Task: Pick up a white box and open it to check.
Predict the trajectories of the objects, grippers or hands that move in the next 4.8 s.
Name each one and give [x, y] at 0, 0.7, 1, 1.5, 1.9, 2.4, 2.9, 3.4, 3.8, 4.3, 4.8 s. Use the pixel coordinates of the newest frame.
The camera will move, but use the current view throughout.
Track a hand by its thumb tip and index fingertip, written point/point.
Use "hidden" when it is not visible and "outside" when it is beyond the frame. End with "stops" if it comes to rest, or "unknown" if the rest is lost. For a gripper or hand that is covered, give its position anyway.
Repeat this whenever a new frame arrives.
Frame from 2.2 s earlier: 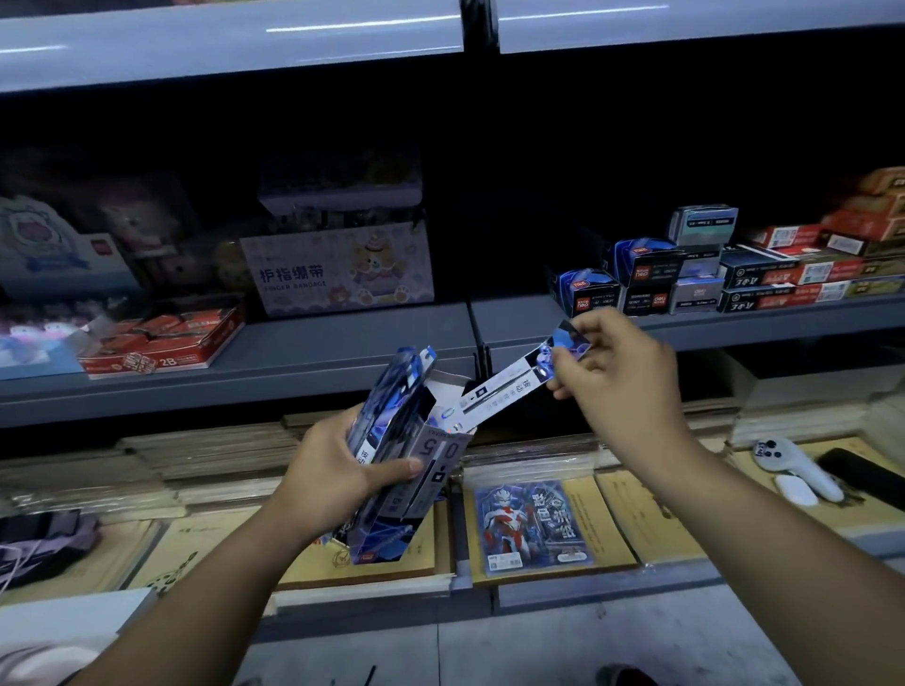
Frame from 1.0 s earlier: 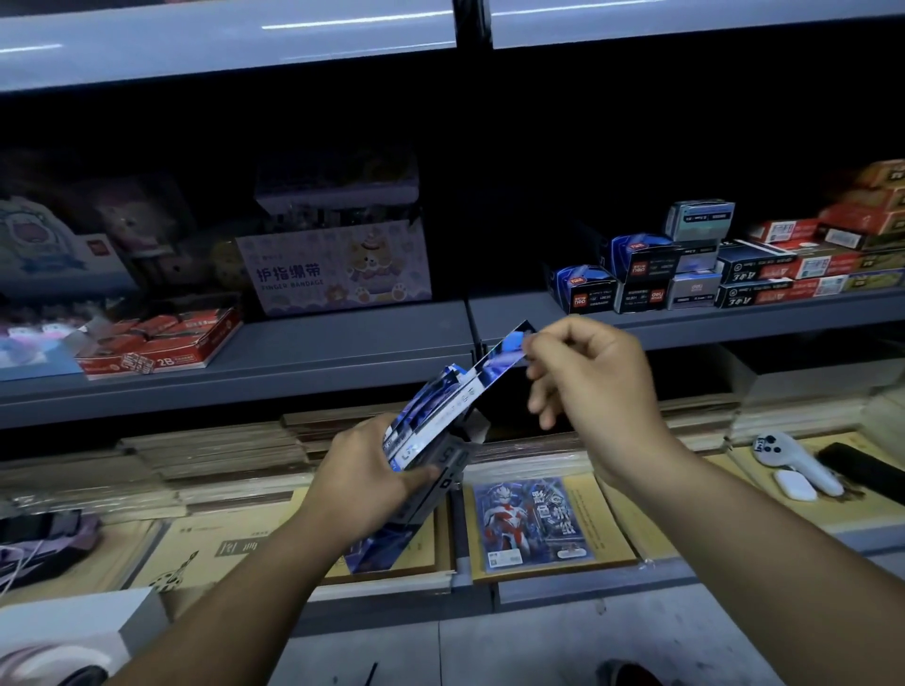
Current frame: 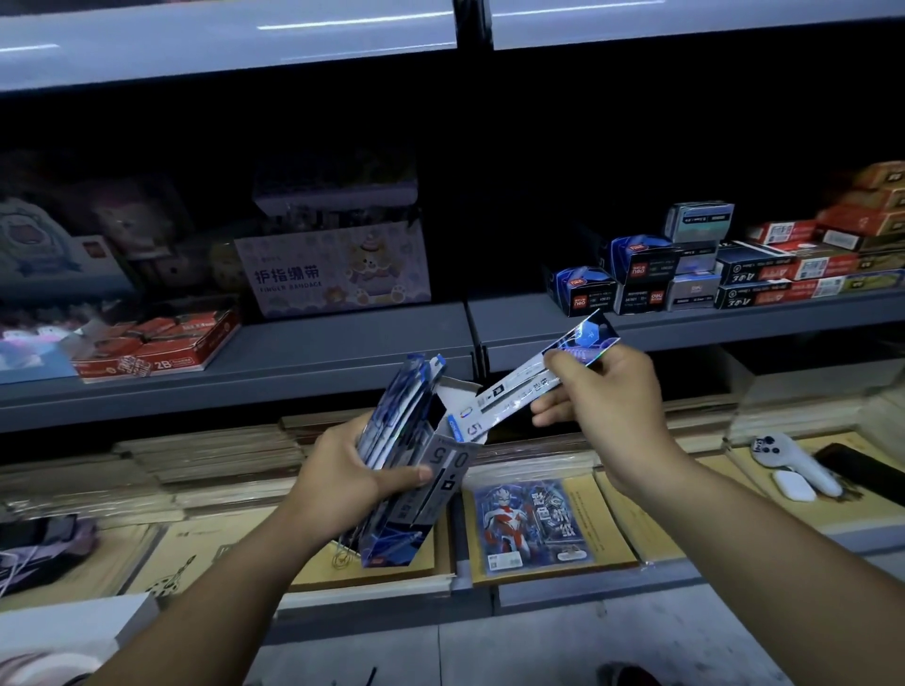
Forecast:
open gray and blue pen refill box: [426, 481] [441, 482] [462, 473] [443, 471] [447, 467] [416, 476] [426, 477] [457, 473] [447, 471] [434, 469] [416, 486]
bunch of blue and white pen refill packets: [393, 424] [431, 447] [448, 456] [436, 447] [441, 443] [376, 423] [395, 426] [442, 454] [455, 461] [428, 442] [392, 426]
blue and white pen refill packet: hidden [438, 423] [451, 427] [466, 401] [495, 385] [527, 369] hidden hidden hidden hidden hidden
blue and white pen refill packet: hidden hidden hidden hidden hidden hidden hidden [443, 428] [452, 434] [475, 386] [542, 344]
left hand: [429, 476]/[411, 440] [441, 478]/[425, 428] [452, 469]/[439, 419] [432, 463]/[419, 420] [438, 460]/[422, 417] [414, 465]/[396, 434] [429, 475]/[411, 435] [445, 470]/[431, 424] [438, 471]/[441, 425] [433, 467]/[419, 428] [419, 474]/[405, 437]
right hand: [555, 358]/[549, 372] [470, 394]/[482, 416] [471, 398]/[494, 421] [522, 365]/[530, 390] [518, 367]/[518, 383] [557, 354]/[555, 374] [480, 398]/[494, 385] [464, 403]/[480, 425] [462, 402]/[473, 427] [532, 347]/[532, 370] [583, 329]/[582, 345]

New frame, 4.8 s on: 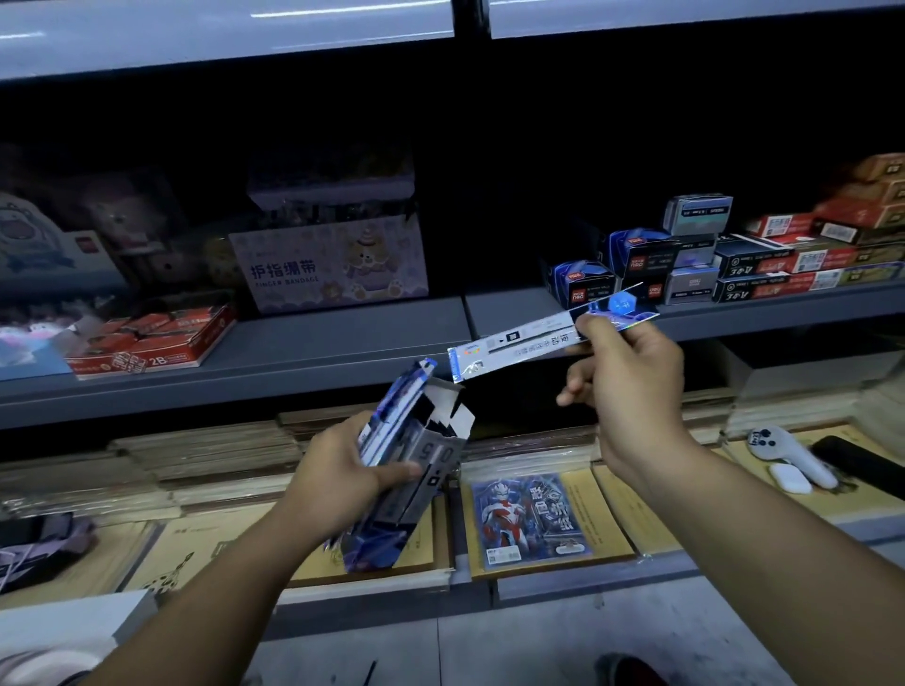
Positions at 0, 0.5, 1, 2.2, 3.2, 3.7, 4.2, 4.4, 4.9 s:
open gray and blue pen refill box: [414, 481] [431, 471] [444, 474] [452, 478] [441, 462] [420, 471] [438, 467] [437, 470] [444, 469]
bunch of blue and white pen refill packets: [390, 421] [391, 421] [429, 446] [438, 466] [428, 442] [383, 419] [400, 420] [416, 426] [429, 442]
blue and white pen refill packet: [540, 338] [490, 389] hidden hidden hidden hidden hidden hidden hidden
blue and white pen refill packet: hidden hidden [429, 422] [451, 438] [467, 389] [539, 343] [461, 418] hidden hidden
left hand: [418, 469]/[403, 432] [426, 470]/[416, 427] [437, 474]/[425, 428] [436, 468]/[436, 426] [426, 464]/[414, 425] [418, 457]/[405, 418] [434, 465]/[424, 416] [434, 474]/[425, 428] [434, 474]/[424, 433]
right hand: [581, 323]/[580, 339] [499, 376]/[501, 387] [463, 382]/[478, 414] [463, 448]/[461, 418] [488, 376]/[491, 380] [573, 330]/[571, 335] [473, 408]/[483, 389] [480, 376]/[482, 378] [504, 364]/[515, 383]

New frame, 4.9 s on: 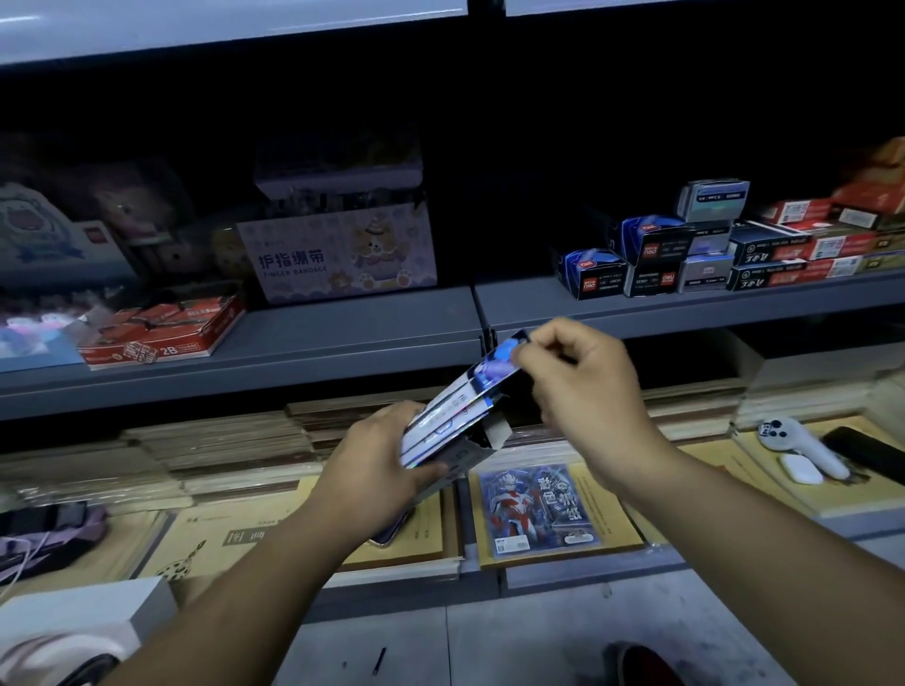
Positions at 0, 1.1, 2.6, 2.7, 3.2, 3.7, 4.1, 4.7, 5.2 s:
open gray and blue pen refill box: [455, 458] [419, 459] [450, 457] [451, 457] [447, 458] [448, 461] [457, 459] [448, 457] [422, 467]
bunch of blue and white pen refill packets: [440, 431] [384, 415] [412, 413] [416, 413] [425, 437] [432, 444] [430, 453] [426, 441] [413, 407]
blue and white pen refill packet: [464, 393] [531, 355] [474, 408] [469, 410] hidden hidden hidden hidden hidden
blue and white pen refill packet: hidden hidden hidden hidden [439, 410] [448, 413] [453, 422] [474, 388] [522, 362]
left hand: [445, 463]/[435, 422] [415, 452]/[407, 413] [446, 453]/[436, 409] [449, 453]/[437, 410] [443, 462]/[437, 415] [438, 459]/[438, 419] [446, 459]/[445, 420] [435, 458]/[430, 420] [431, 452]/[421, 417]
right hand: [516, 352]/[528, 371] [545, 331]/[549, 350] [484, 397]/[484, 379] [479, 401]/[477, 399] [484, 372]/[476, 380] [471, 400]/[482, 395] [465, 421]/[471, 396] [516, 347]/[521, 360] [555, 313]/[559, 318]

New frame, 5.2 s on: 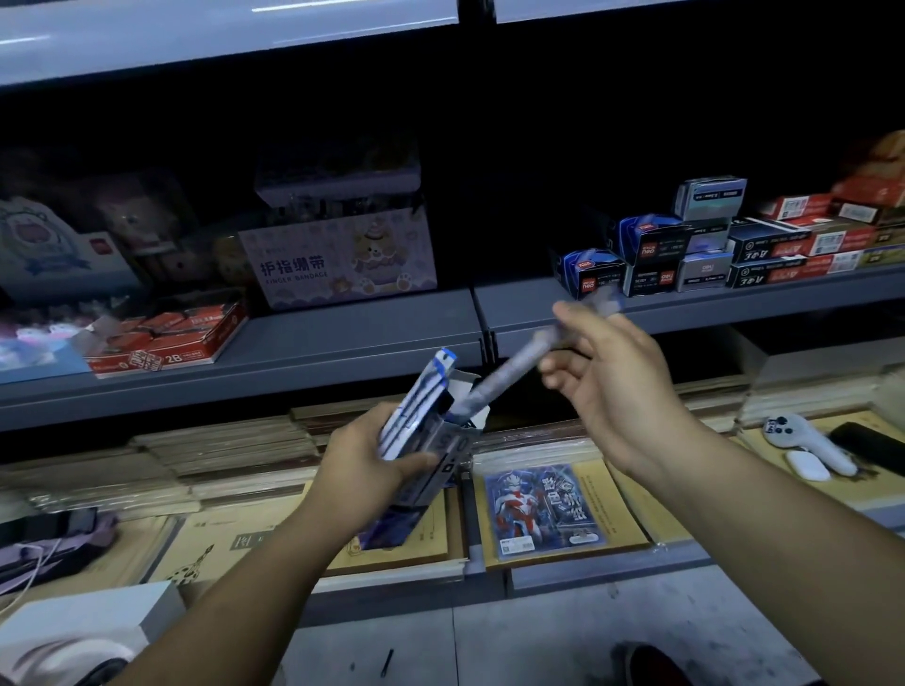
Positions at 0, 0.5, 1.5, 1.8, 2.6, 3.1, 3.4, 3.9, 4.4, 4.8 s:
open gray and blue pen refill box: [424, 470] [439, 467] [442, 475] [445, 474] [452, 477] [453, 477] [442, 480] [444, 477] [422, 472] [444, 475]
bunch of blue and white pen refill packets: [414, 410] [398, 422] [414, 420] [433, 430] [442, 454] [437, 457] [434, 440] [432, 439] [390, 433] [401, 440]
blue and white pen refill packet: hidden hidden hidden hidden [446, 432] [452, 432] [445, 415] [459, 402] [538, 357] [538, 386]
left hand: [433, 455]/[423, 420] [431, 464]/[423, 427] [442, 468]/[433, 429] [441, 471]/[442, 424] [446, 477]/[450, 429] [441, 481]/[445, 430] [437, 478]/[441, 428] [441, 478]/[436, 439] [418, 477]/[413, 441] [432, 485]/[427, 443]
right hand: [552, 315]/[557, 319] [544, 347]/[534, 319] [481, 414]/[462, 416] [466, 401]/[469, 395] [483, 410]/[460, 411] [497, 422]/[480, 426] [497, 382]/[485, 379] [490, 390]/[491, 359] [588, 325]/[595, 320] [589, 342]/[590, 338]

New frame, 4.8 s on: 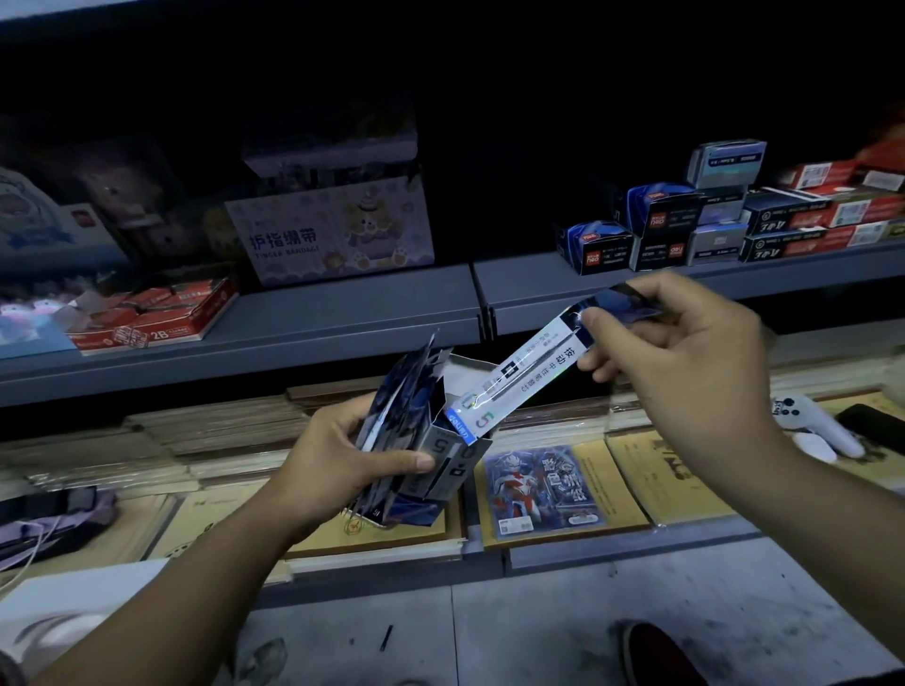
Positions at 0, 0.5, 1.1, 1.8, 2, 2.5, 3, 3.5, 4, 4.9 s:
open gray and blue pen refill box: [438, 455] [467, 459] [475, 462] [477, 484] [468, 498] [441, 475] [415, 454] [435, 462] [447, 464] [454, 477]
bunch of blue and white pen refill packets: [394, 419] [419, 417] [430, 417] [451, 450] [450, 450] [412, 436] [379, 417] [413, 414] [425, 409] [443, 438]
blue and white pen refill packet: [537, 362] [513, 400] hidden hidden hidden hidden hidden hidden hidden hidden
blue and white pen refill packet: hidden hidden hidden [459, 432] [470, 418] [519, 339] [547, 338] [513, 392] [492, 413] hidden
left hand: [426, 466]/[422, 422] [450, 468]/[446, 425] [468, 469]/[463, 425] [472, 487]/[482, 431] [465, 498]/[467, 457] [441, 477]/[438, 441] [411, 452]/[405, 420] [437, 463]/[433, 421] [450, 464]/[445, 417] [454, 477]/[461, 426]
right hand: [592, 316]/[594, 312] [514, 396]/[536, 416] [507, 413]/[487, 414] [501, 415]/[487, 416] [511, 384]/[505, 391] [583, 317]/[585, 311] [610, 311]/[611, 310] [548, 362]/[545, 361] [507, 403]/[504, 396] [495, 396]/[486, 368]

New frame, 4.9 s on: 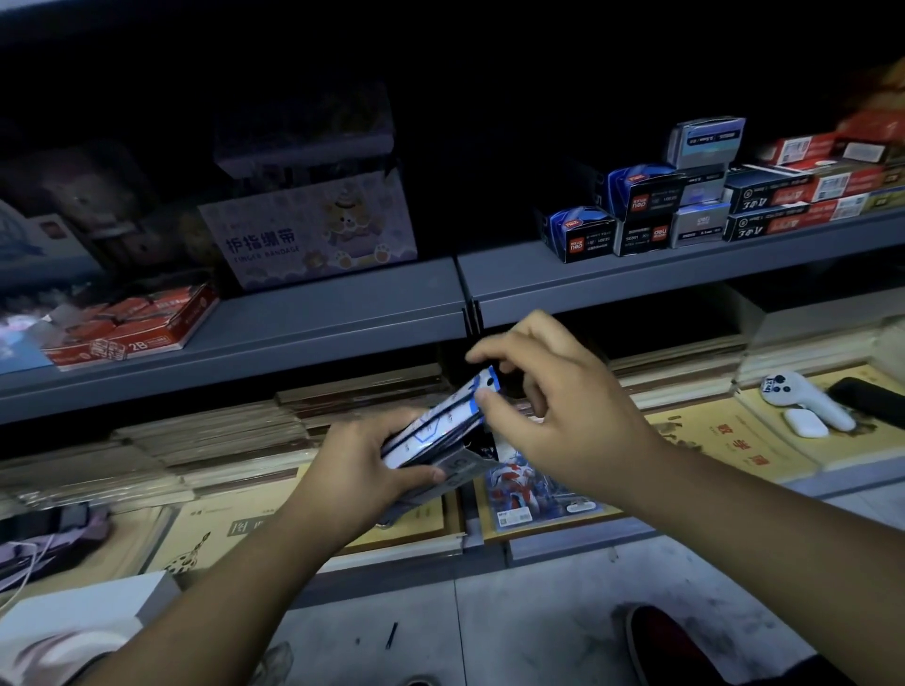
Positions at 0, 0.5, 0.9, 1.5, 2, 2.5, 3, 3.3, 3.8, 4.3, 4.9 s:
open gray and blue pen refill box: [445, 474] [443, 486] [410, 467] [433, 456] [448, 460] [444, 451] [446, 459] [442, 463] [443, 477] [426, 467] [417, 451]
bunch of blue and white pen refill packets: [433, 436] [434, 435] [381, 425] [405, 409] [429, 408] [422, 398] [433, 418] [429, 426] [424, 449] [410, 432] [385, 407]
blue and white pen refill packet: [443, 414] [460, 390] [523, 347] [493, 392] [484, 418] [478, 397] hidden hidden hidden hidden hidden
blue and white pen refill packet: hidden hidden hidden hidden hidden hidden [442, 397] [434, 408] [434, 429] [438, 388] [504, 349]
left hand: [446, 474]/[450, 422] [442, 484]/[440, 446] [409, 462]/[408, 422] [434, 462]/[429, 408] [448, 457]/[452, 404] [449, 451]/[442, 394] [453, 456]/[453, 400] [438, 469]/[441, 410] [439, 477]/[447, 419] [429, 456]/[433, 428] [417, 433]/[418, 397]
right hand: [481, 390]/[471, 363] [501, 358]/[496, 363] [577, 319]/[584, 317] [505, 382]/[517, 380] [492, 400]/[492, 391] [484, 392]/[486, 383] [492, 405]/[496, 410] [496, 381]/[486, 375] [473, 412]/[458, 414] [506, 333]/[498, 335] [570, 296]/[574, 296]

